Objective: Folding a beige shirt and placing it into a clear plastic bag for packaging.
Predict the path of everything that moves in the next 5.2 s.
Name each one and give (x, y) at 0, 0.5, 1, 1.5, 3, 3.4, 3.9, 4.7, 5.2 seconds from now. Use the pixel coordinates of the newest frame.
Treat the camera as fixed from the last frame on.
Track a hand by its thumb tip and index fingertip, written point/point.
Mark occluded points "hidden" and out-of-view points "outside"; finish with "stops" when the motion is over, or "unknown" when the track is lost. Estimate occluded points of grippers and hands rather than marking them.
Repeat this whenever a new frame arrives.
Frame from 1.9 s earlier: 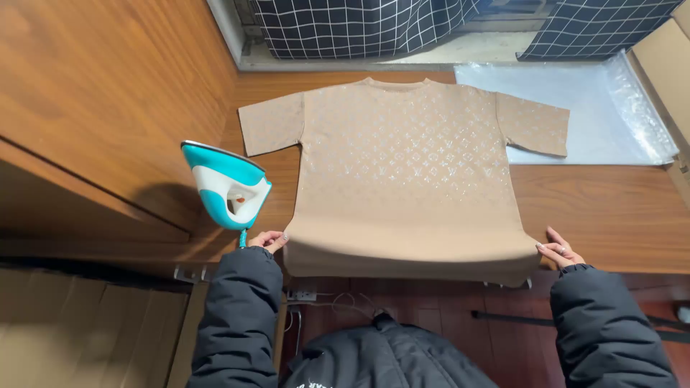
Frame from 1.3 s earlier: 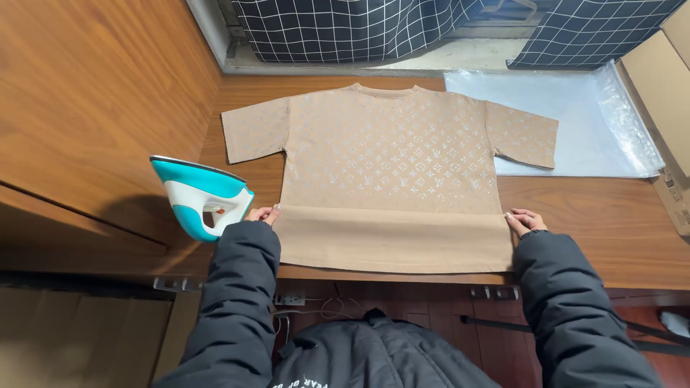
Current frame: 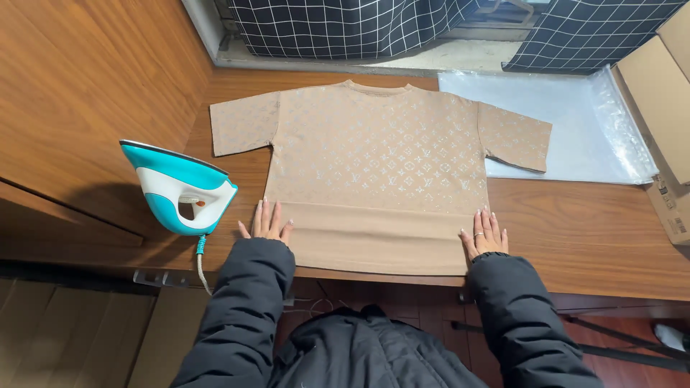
teal and white iron: (181, 189) (181, 189) (181, 189) (183, 186) (349, 234) (258, 234) (289, 223) (273, 240) (281, 231)
left hand: (290, 220)/(279, 203) (373, 247)/(374, 220) (277, 235)/(270, 223) (210, 222)/(177, 224) (365, 241)/(359, 239) (259, 234)/(252, 236) (308, 226)/(293, 225) (274, 237)/(267, 239) (303, 230)/(273, 225)
right hand: (462, 234)/(476, 214) (372, 246)/(373, 220) (456, 231)/(472, 214) (431, 227)/(438, 209) (428, 226)/(430, 211) stops

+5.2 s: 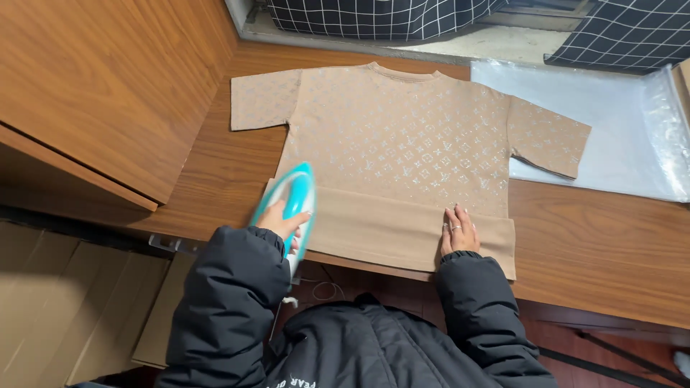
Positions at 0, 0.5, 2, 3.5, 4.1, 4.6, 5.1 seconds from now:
teal and white iron: (288, 216) (350, 240) (356, 237) (312, 243) (295, 229) (357, 221) (392, 231)
left hand: (313, 216)/(284, 207) (352, 246)/(346, 241) (361, 234)/(354, 230) (313, 238)/(309, 233) (305, 215)/(296, 220) (337, 199)/(331, 205) (327, 208)/(316, 189)
right hand: (447, 227)/(447, 211) (449, 225)/(449, 211) (447, 225)/(447, 211) (451, 226)/(449, 212) (410, 205)/(400, 199) (350, 216)/(362, 204) (390, 221)/(407, 213)

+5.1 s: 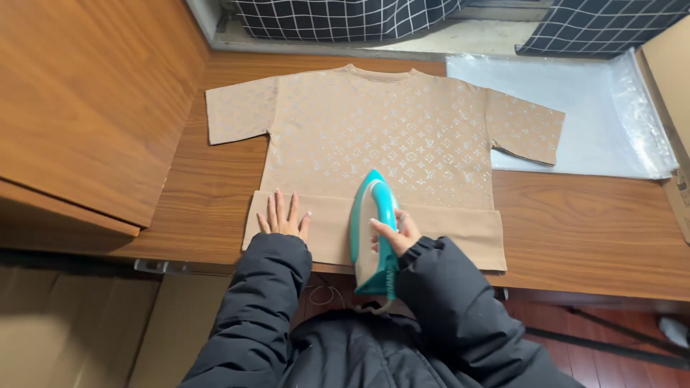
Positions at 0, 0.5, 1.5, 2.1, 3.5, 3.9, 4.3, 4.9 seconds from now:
teal and white iron: (374, 232) (449, 242) (445, 238) (418, 237) (577, 209) (588, 207) (589, 216) (593, 215)
left hand: (307, 214)/(295, 196) (306, 214)/(293, 195) (304, 210)/(291, 190) (299, 212)/(287, 194) (297, 213)/(284, 195) (294, 211)/(282, 193) (296, 214)/(283, 193) (265, 214)/(249, 198)
right hand: (370, 223)/(388, 212) (465, 227)/(466, 228) (451, 224)/(453, 223) (441, 219)/(437, 224) (561, 251)/(589, 229) (559, 250)/(587, 231) (564, 256)/(585, 234) (515, 246)/(536, 239)

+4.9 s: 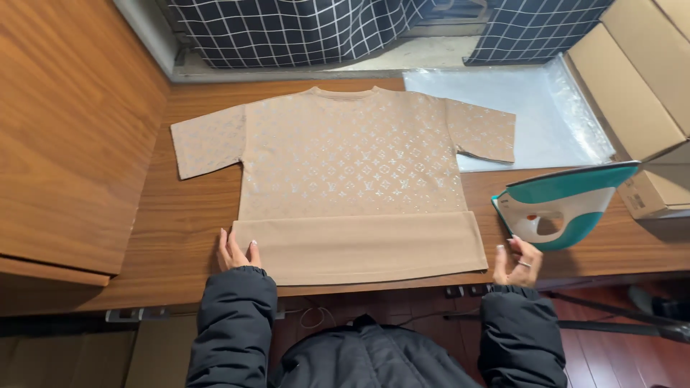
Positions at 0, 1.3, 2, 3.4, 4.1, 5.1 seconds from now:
beige patterned shirt: (351, 181) (354, 201) (350, 205) (358, 166) stops
left hand: (252, 245)/(234, 232) (230, 283)/(234, 280) (224, 289)/(230, 284) (244, 191)/(239, 183) (244, 180)/(237, 177) (249, 171)/(240, 172)
right hand: (498, 244)/(515, 236) (501, 281)/(504, 272) (508, 278)/(511, 268) (484, 180)/(484, 177) (458, 173)/(468, 173) (461, 163)/(465, 161)

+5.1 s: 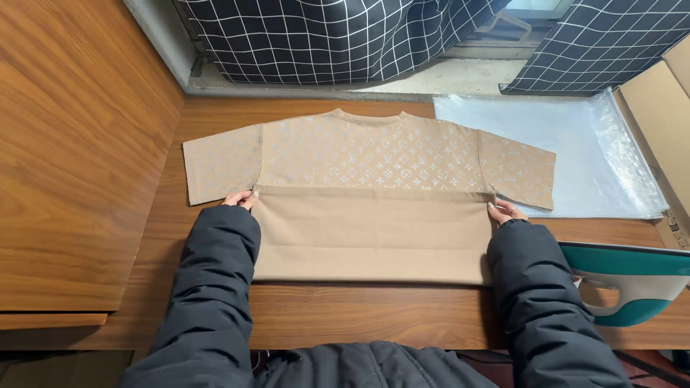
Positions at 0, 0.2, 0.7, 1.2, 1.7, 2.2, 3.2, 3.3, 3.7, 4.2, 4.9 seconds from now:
left hand: (260, 196)/(250, 194) (258, 193)/(249, 193) (255, 199)/(245, 193) (344, 225)/(339, 204) (300, 214)/(288, 194) (297, 213)/(287, 192) (313, 247)/(307, 224) (279, 247)/(269, 225) (279, 248)/(269, 228) (284, 251)/(273, 230) (327, 219)/(317, 199)
right hand: (491, 206)/(494, 203) (488, 201)/(493, 201) (488, 209)/(496, 204) (387, 229)/(397, 204) (426, 218)/(447, 200) (444, 255)/(458, 232) (466, 257)/(481, 236) (466, 257)/(481, 235) (360, 263)/(361, 239) (467, 259)/(477, 238) (428, 217)/(441, 197)

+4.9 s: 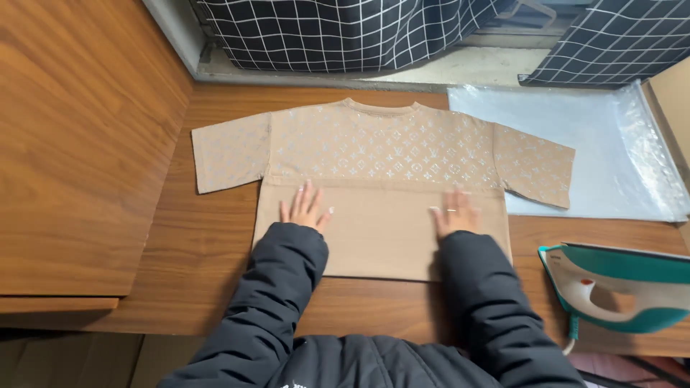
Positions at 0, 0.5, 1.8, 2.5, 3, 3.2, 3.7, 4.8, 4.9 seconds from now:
beige patterned shirt: (383, 188) (386, 190) (382, 189) (397, 191) (399, 189) (398, 190) (409, 189) (425, 185) (423, 186)
left hand: (329, 210)/(320, 190) (312, 208)/(300, 188) (204, 178)/(211, 193) (325, 189)/(330, 171) (280, 205)/(267, 180) (275, 218)/(266, 208) (321, 215)/(317, 217) (363, 220)/(360, 231) (360, 222)/(358, 233)
right hand: (433, 211)/(448, 190) (466, 208)/(481, 190) (424, 185)/(426, 196) (427, 183)/(421, 193) (378, 175)/(374, 168) (346, 173)/(348, 160) (371, 156)/(362, 136) (372, 213)/(371, 190) (375, 211)/(373, 190)

